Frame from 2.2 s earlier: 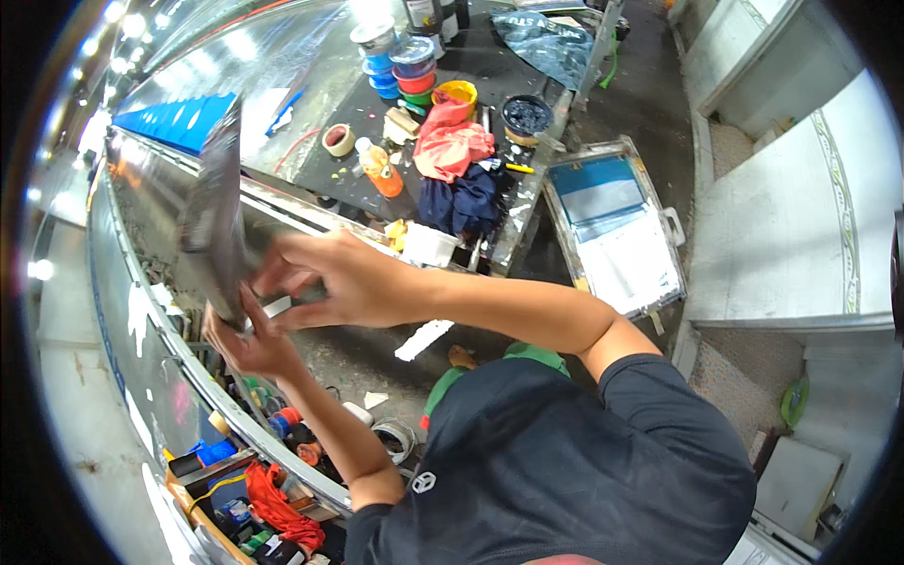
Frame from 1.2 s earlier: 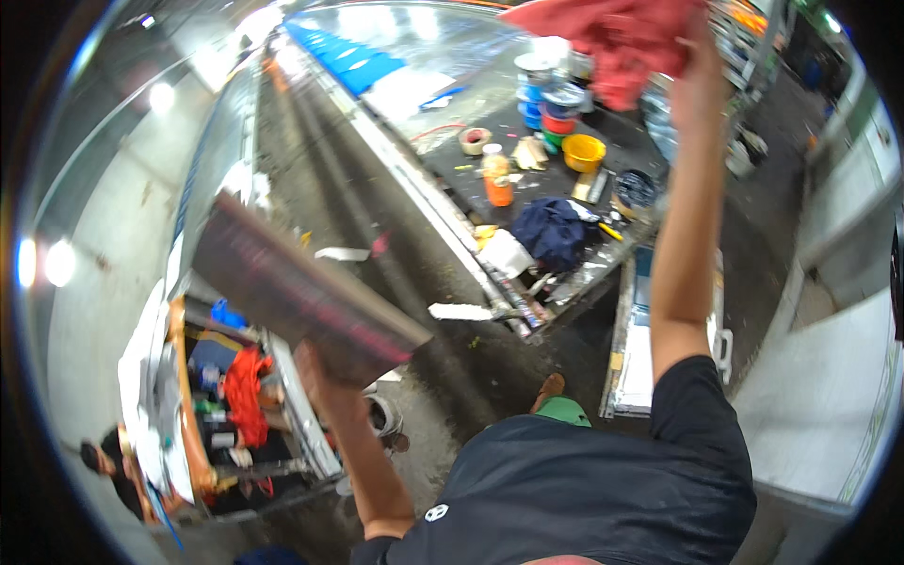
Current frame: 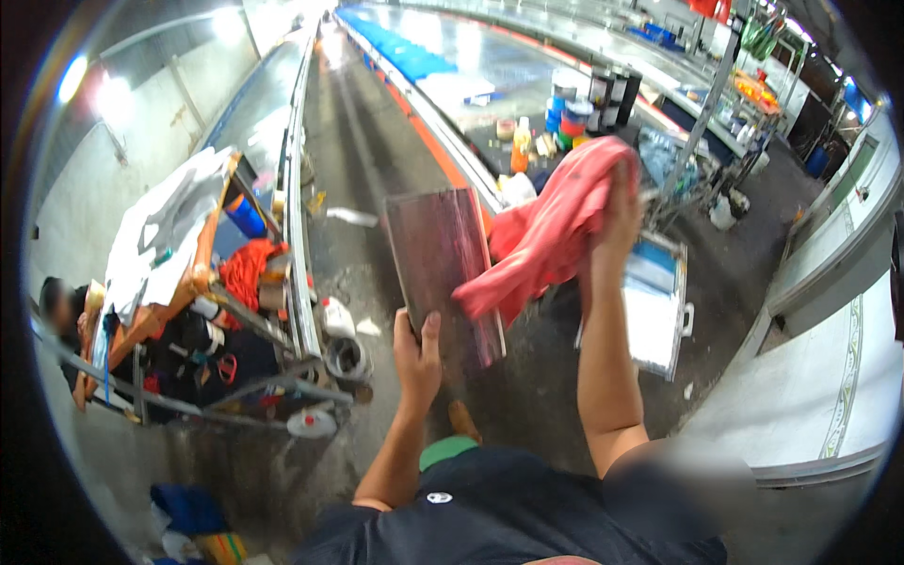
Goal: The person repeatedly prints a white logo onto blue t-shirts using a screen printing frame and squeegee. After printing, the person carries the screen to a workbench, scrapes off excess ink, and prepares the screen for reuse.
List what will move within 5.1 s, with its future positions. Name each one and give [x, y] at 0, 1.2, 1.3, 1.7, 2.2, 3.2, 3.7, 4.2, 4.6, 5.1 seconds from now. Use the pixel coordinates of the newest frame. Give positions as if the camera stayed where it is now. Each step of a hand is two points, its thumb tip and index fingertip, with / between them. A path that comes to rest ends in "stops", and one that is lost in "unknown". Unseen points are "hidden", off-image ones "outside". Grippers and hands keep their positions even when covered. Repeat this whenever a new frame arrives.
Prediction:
wooden squeegee: [441, 275] [521, 339] [525, 323] [565, 331] [400, 205] [613, 200] [706, 358] [697, 419] [707, 310] [673, 259]
pink cloth rag: [554, 226] [540, 356] [526, 371] [583, 351] [563, 269] [558, 169] stops
white ink tub: [517, 189] [517, 189] [517, 189] [517, 189] [517, 189] [517, 189] [522, 195] [512, 171] [387, 108] [508, 310]
left hand: [433, 308]/[431, 308] [506, 378]/[494, 376] [512, 358]/[498, 360] [555, 359]/[542, 360] [407, 244]/[385, 241] [588, 198]/[591, 185] [511, 194]/[497, 188] [502, 171]/[500, 167] [361, 114]/[385, 118] [509, 345]/[484, 306]
right hand: [618, 161]/[600, 152] [537, 364]/[541, 361] [528, 393]/[533, 390] [606, 315]/[595, 318] [602, 201]/[602, 198] [631, 217]/[626, 196] [705, 364]/[717, 373] [700, 422]/[713, 429] [714, 315]/[724, 314] [686, 270]/[691, 259]

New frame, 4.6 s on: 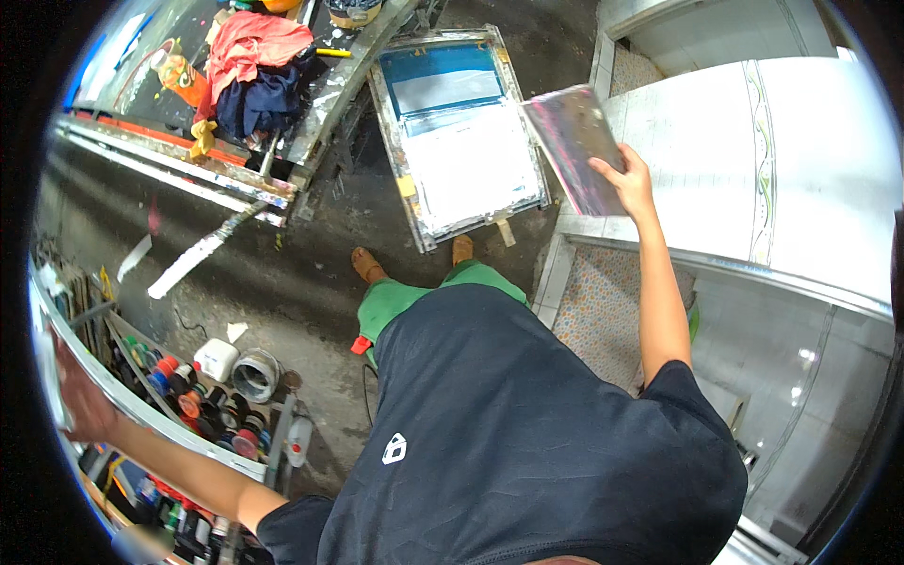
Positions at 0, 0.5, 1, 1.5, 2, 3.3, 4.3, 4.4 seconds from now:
wooden squeegee: [578, 151] [496, 93] [451, 99] [447, 143] [432, 155] [424, 161] [428, 168] [431, 168]
white ink tub: hidden [363, 445] [388, 398] [393, 328] [394, 274] [400, 279] [390, 300] [390, 299]
right hand: [594, 163]/[603, 148] [524, 103]/[525, 81] [469, 99]/[457, 78] [451, 139]/[451, 124] [434, 153]/[441, 137] [424, 157]/[428, 146] [429, 164]/[433, 151] [430, 163]/[434, 150]

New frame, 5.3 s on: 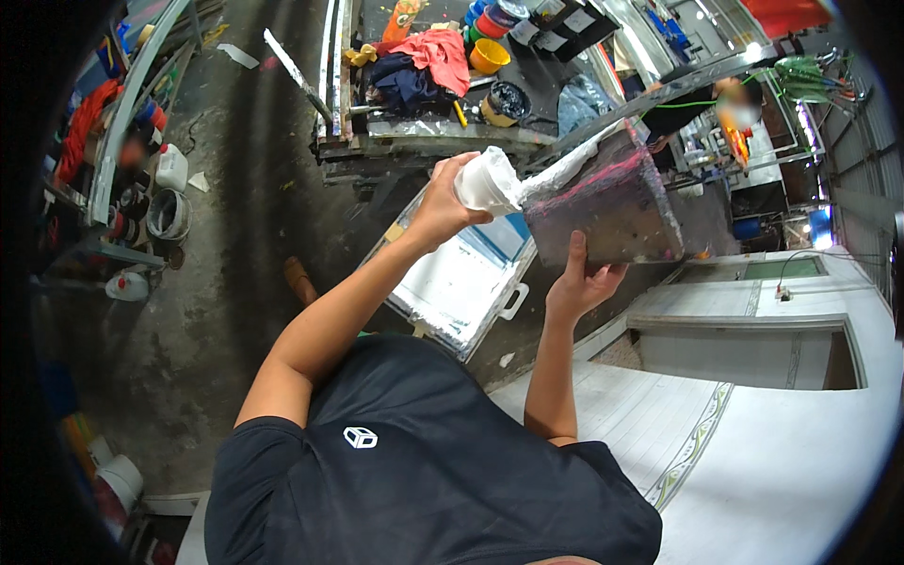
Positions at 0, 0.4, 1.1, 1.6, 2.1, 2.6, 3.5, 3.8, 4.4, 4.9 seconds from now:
wooden squeegee: [600, 202] [590, 199] [557, 194] [537, 219] [490, 225] [496, 225] [452, 276] [445, 290] [437, 292] [575, 216]
white ink tub: [489, 182] [500, 174] [487, 168] [453, 120] [296, 203] [264, 255] [266, 255] [285, 253] [307, 255] [415, 249]
left hand: [489, 222]/[479, 156] [501, 213]/[489, 141] [496, 208]/[473, 135] [460, 172]/[414, 95] [310, 251]/[276, 202] [281, 298]/[242, 263] [282, 299]/[244, 265] [300, 297]/[264, 260] [321, 302]/[292, 259] [421, 292]/[397, 229]
right hand: [579, 235]/[615, 228] [567, 236]/[597, 231] [539, 238]/[560, 228] [559, 257]/[567, 236] [509, 235]/[510, 217] [508, 230]/[505, 213] [466, 283]/[462, 267] [453, 296]/[454, 279] [435, 295]/[445, 282] [575, 241]/[582, 228]

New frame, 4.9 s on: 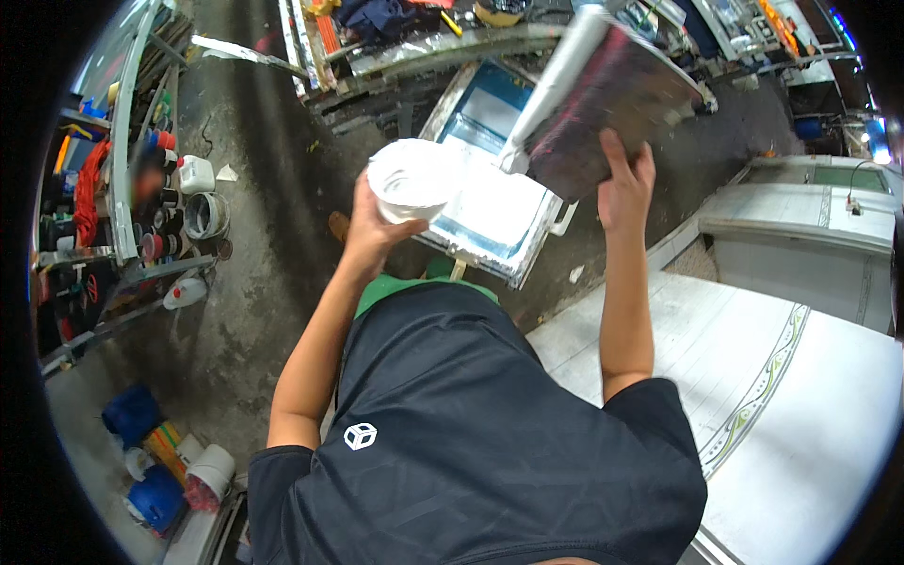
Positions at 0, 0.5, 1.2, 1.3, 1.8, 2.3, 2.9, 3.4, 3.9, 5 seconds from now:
wooden squeegee: [600, 106] [637, 126] [540, 122] [521, 136] [564, 157] [665, 140] [683, 152] [650, 147] [689, 139] [521, 121]
white ink tub: [414, 181] [494, 95] [444, 84] [433, 87] [388, 72] [444, 146] [479, 102] [534, 63] [457, 85] [249, 213]
left hand: [429, 228]/[392, 164] [508, 144]/[469, 67] [481, 130]/[407, 49] [472, 132]/[395, 57] [425, 129]/[337, 63] [460, 189]/[419, 132] [500, 148]/[442, 79] [533, 127]/[483, 21] [506, 146]/[425, 65] [287, 238]/[226, 218]
right hand: [605, 137]/[613, 120] [606, 166]/[642, 157] [559, 168]/[578, 148] [561, 176]/[573, 152] [607, 191]/[604, 164] [685, 177]/[700, 162] [667, 197]/[700, 186] [615, 189]/[646, 174] [663, 180]/[692, 176] [527, 121]/[527, 106]

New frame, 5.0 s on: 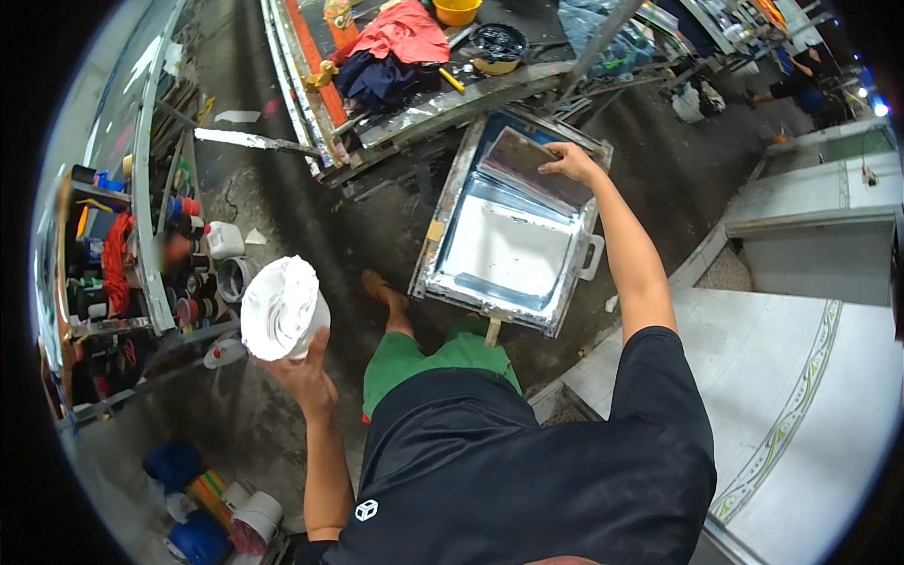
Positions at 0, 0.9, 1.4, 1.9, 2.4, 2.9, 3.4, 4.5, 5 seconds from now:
white ink tub: [284, 309] [237, 278] [255, 274] [331, 258] [356, 287] [327, 298] [363, 295] [434, 271] [457, 263]
long ink spatula: [254, 140] [243, 119] [225, 215] [391, 410] [333, 369] [295, 452] [397, 454] [618, 446] [633, 377]
left hand: [324, 330]/[263, 314] [241, 316]/[234, 270] [199, 288]/[246, 242] [257, 293]/[292, 216] [290, 296]/[333, 251] [268, 302]/[312, 266] [298, 289]/[352, 254] [362, 248]/[428, 217] [395, 222]/[460, 210]
right hand: [540, 170]/[538, 153] [292, 148]/[297, 137] [381, 157]/[348, 128] [447, 356]/[455, 414] [391, 298]/[418, 271] [416, 380]/[425, 376] [482, 392]/[518, 374] [647, 362]/[642, 341] [631, 351]/[647, 339]

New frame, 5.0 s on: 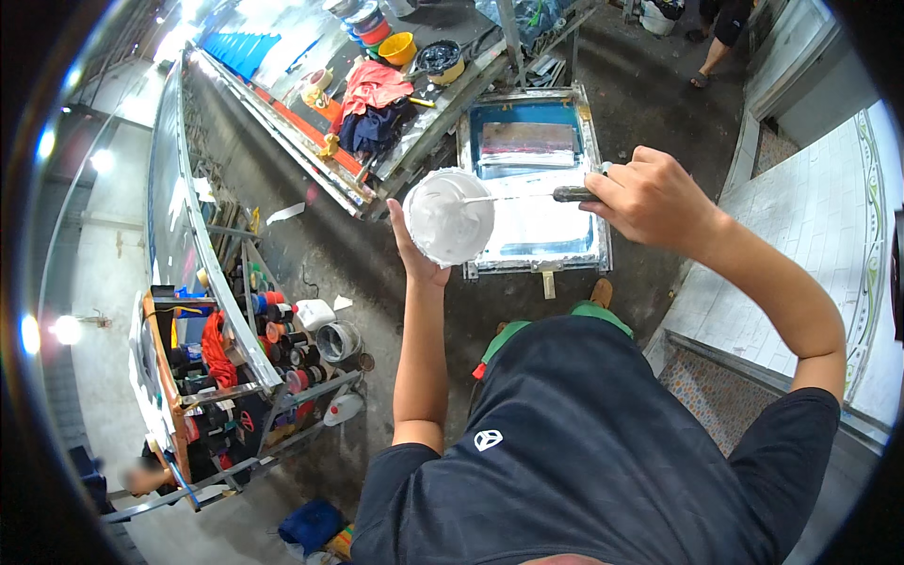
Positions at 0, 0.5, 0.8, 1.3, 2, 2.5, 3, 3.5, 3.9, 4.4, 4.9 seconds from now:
white ink tub: [449, 216] [483, 254] [416, 306] [346, 361] [278, 361] [259, 333] [263, 343] [265, 317] [274, 324] [284, 342] [290, 385]
long ink spatula: [534, 196] [529, 225] [407, 267] [325, 317] [248, 350] [218, 317] [225, 321] [228, 286] [240, 293] [249, 311] [208, 373]
orange plastic bottle: [322, 103] [322, 103] [322, 103] [322, 103] [326, 102] [203, 296] [200, 332] [222, 274] [304, 104] [299, 114] [299, 114]
left hand: [387, 202]/[436, 180] [438, 255]/[475, 235] [385, 306]/[412, 286] [325, 352]/[341, 330] [266, 375]/[267, 351] [252, 361]/[254, 330] [254, 370]/[256, 338] [255, 340]/[263, 310] [265, 333]/[273, 315] [272, 348]/[279, 330] [280, 400]/[286, 382]
right hand: [597, 210]/[606, 193] [553, 229]/[577, 211] [427, 260]/[440, 233] [256, 306]/[233, 280] [326, 106]/[333, 85] [226, 274]/[216, 266] [218, 308]/[209, 298] [244, 270]/[238, 258] [303, 113]/[310, 94] [280, 170]/[285, 162] [193, 360]/[206, 375]

